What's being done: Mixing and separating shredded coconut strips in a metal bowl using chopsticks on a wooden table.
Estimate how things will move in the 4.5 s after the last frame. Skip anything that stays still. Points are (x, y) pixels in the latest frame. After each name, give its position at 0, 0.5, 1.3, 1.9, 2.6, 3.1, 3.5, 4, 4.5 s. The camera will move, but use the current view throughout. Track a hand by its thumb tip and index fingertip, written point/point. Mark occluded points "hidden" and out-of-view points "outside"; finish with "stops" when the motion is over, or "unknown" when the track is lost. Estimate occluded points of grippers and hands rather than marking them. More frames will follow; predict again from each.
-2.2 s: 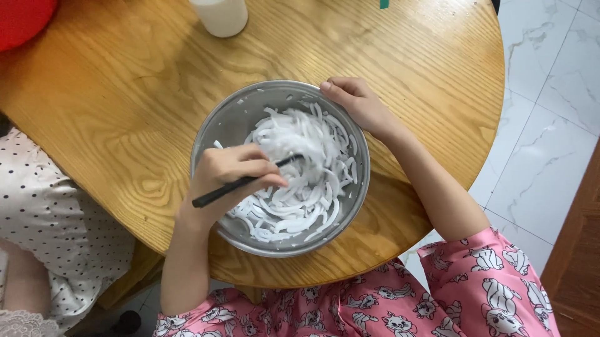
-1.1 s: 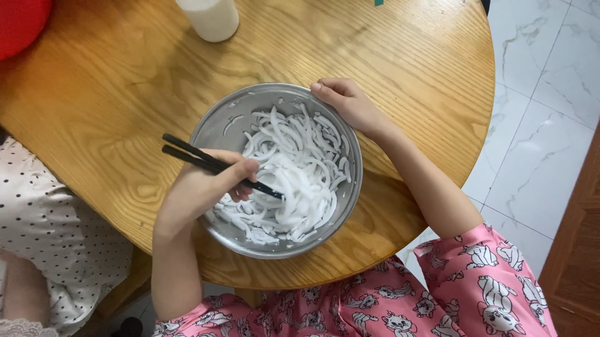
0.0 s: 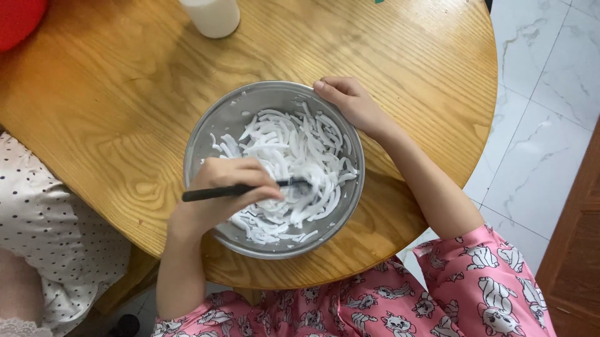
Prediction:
metal bowl of coconut strips: (274, 169) (277, 169) (273, 169) (277, 172) (283, 133) (276, 111) stops
pair of black chopsticks: (244, 189) (210, 184) (142, 166) (195, 133) (154, 176) (189, 190) (156, 117) (147, 133) (146, 143)
left hand: (285, 188)/(275, 196) (245, 165)/(224, 178) (129, 149)/(167, 149) (214, 129)/(205, 127) (189, 158)/(183, 158) (224, 170)/(221, 173) (180, 99)/(170, 105) (152, 102)/(152, 108) (150, 108)/(152, 111)
right hand: (308, 83)/(320, 108) (309, 83)/(322, 110) (318, 78)/(314, 96) (308, 91)/(318, 113) (337, 74)/(343, 89) (341, 69)/(345, 88) (341, 60)/(342, 85) (337, 60)/(341, 81) (333, 65)/(341, 84)

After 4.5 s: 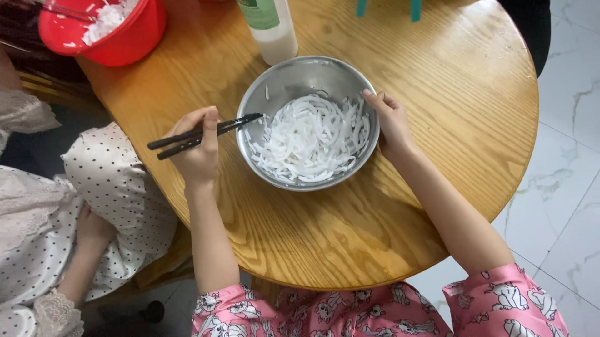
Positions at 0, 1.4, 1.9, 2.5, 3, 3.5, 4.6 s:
metal bowl of coconut strips: (307, 124) (302, 123) (301, 125) (300, 127) (300, 130) (301, 132) (291, 163)
pair of black chopsticks: (206, 132) (194, 129) (176, 146) (180, 159) (187, 171) (230, 169) (212, 134)
left hand: (214, 107)/(215, 109) (192, 101)/(200, 101) (168, 114)/(183, 113) (184, 126)/(199, 128) (198, 138)/(211, 145) (250, 145)/(259, 153) (189, 108)/(223, 127)
right hand: (365, 93)/(371, 110) (365, 93)/(372, 111) (363, 95)/(370, 115) (363, 98)/(369, 120) (364, 101)/(369, 121) (361, 99)/(368, 120) (348, 124)/(360, 164)

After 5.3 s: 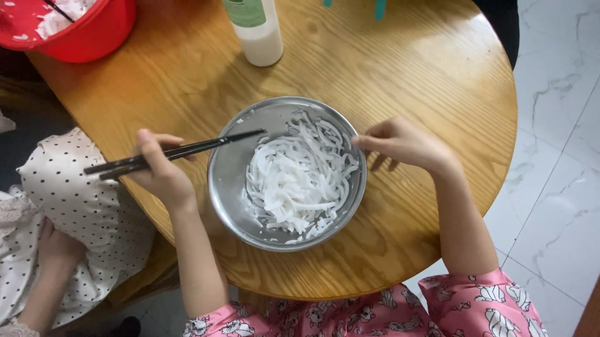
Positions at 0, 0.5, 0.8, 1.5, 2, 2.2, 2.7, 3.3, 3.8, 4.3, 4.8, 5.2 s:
metal bowl of coconut strips: (287, 174) (288, 162) (290, 163) (290, 163) (290, 163) (290, 163) (290, 163) (304, 158) (304, 160) (298, 164) (303, 189) (303, 187)
pair of black chopsticks: (176, 153) (165, 165) (151, 176) (161, 195) (177, 187) (177, 198) (187, 184) (194, 155) (198, 167) (204, 168) (192, 172) (197, 163)
left hand: (142, 134)/(182, 142) (123, 148)/(164, 158) (102, 165)/(149, 170) (128, 184)/(166, 189) (159, 184)/(185, 189) (157, 189)/(187, 192) (160, 200)/(191, 191) (178, 141)/(204, 146) (188, 149)/(213, 161) (208, 150)/(220, 164) (177, 175)/(204, 178) (181, 146)/(208, 150)
right hand: (351, 140)/(356, 155) (377, 86)/(361, 103) (381, 102)/(370, 79) (369, 94)/(353, 103) (368, 95)/(354, 106) (367, 94)/(353, 106) (359, 124)/(362, 132) (357, 107)/(357, 116) (351, 111)/(347, 110) (342, 114)/(337, 106) (333, 121)/(327, 122) (334, 124)/(327, 122)

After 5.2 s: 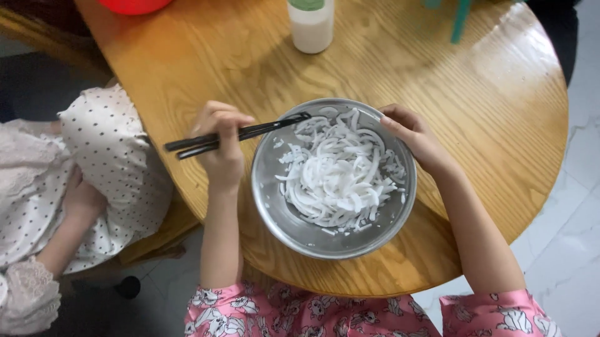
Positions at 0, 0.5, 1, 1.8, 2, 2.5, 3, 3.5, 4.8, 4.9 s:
pair of black chopsticks: (239, 134) (255, 130) (281, 119) (270, 129) (264, 132) (273, 132) (264, 127) (267, 127) (266, 117) (268, 119)
left hand: (229, 114)/(251, 124) (252, 112)/(267, 123) (280, 100)/(284, 115) (279, 110)/(278, 117) (262, 114)/(265, 118) (272, 114)/(278, 118) (258, 101)/(270, 111) (261, 102)/(272, 112) (272, 112)/(261, 105) (273, 113)/(262, 107)
right hand: (377, 119)/(369, 117) (383, 119)/(375, 120) (383, 116)/(375, 117) (380, 109)/(367, 115) (363, 114)/(363, 116) (399, 109)/(374, 128) (400, 113)/(411, 148) (403, 110)/(405, 143) (397, 104)/(377, 106) (397, 105)/(377, 107)

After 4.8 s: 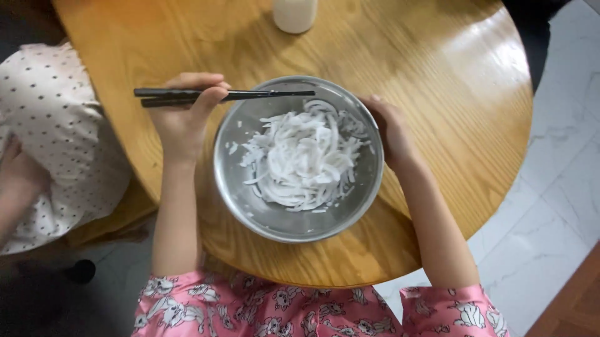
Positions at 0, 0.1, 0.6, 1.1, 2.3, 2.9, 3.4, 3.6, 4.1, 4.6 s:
pair of black chopsticks: (225, 95) (227, 97) (226, 101) (248, 124) (240, 108) (223, 103) (227, 103) (229, 103) (238, 110) (244, 105)
left hand: (230, 89)/(220, 80) (233, 91)/(221, 83) (236, 95)/(226, 85) (257, 119)/(256, 115) (251, 105)/(243, 105) (228, 95)/(222, 92) (230, 94)/(224, 91) (233, 96)/(228, 92) (250, 101)/(243, 100) (249, 95)/(244, 95)

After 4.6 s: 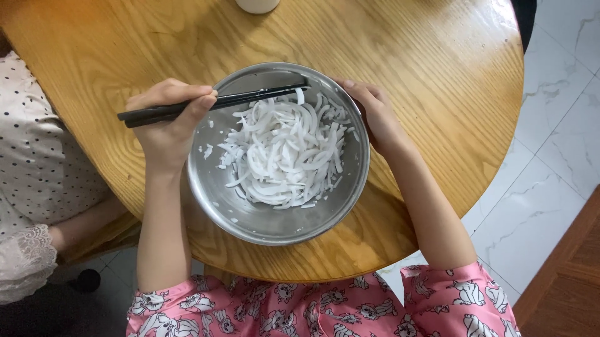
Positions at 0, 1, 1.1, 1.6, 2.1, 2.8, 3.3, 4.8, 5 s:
pair of black chopsticks: (214, 103) (216, 104) (216, 103) (204, 102) (214, 106) (213, 101) (196, 104) (205, 103) (220, 108)
left hand: (217, 90)/(212, 91) (223, 97)/(217, 95) (221, 96)/(216, 92) (209, 99)/(201, 93) (224, 103)/(214, 101) (218, 90)/(213, 92) (202, 103)/(195, 97) (205, 105)/(200, 95) (232, 117)/(223, 101)
right hand: (339, 79)/(322, 83) (340, 77)/(330, 94) (339, 79)/(332, 99) (339, 79)/(325, 90) (340, 81)/(327, 89) (336, 77)/(324, 92) (343, 84)/(321, 89) (342, 83)/(319, 90) (336, 82)/(333, 103)

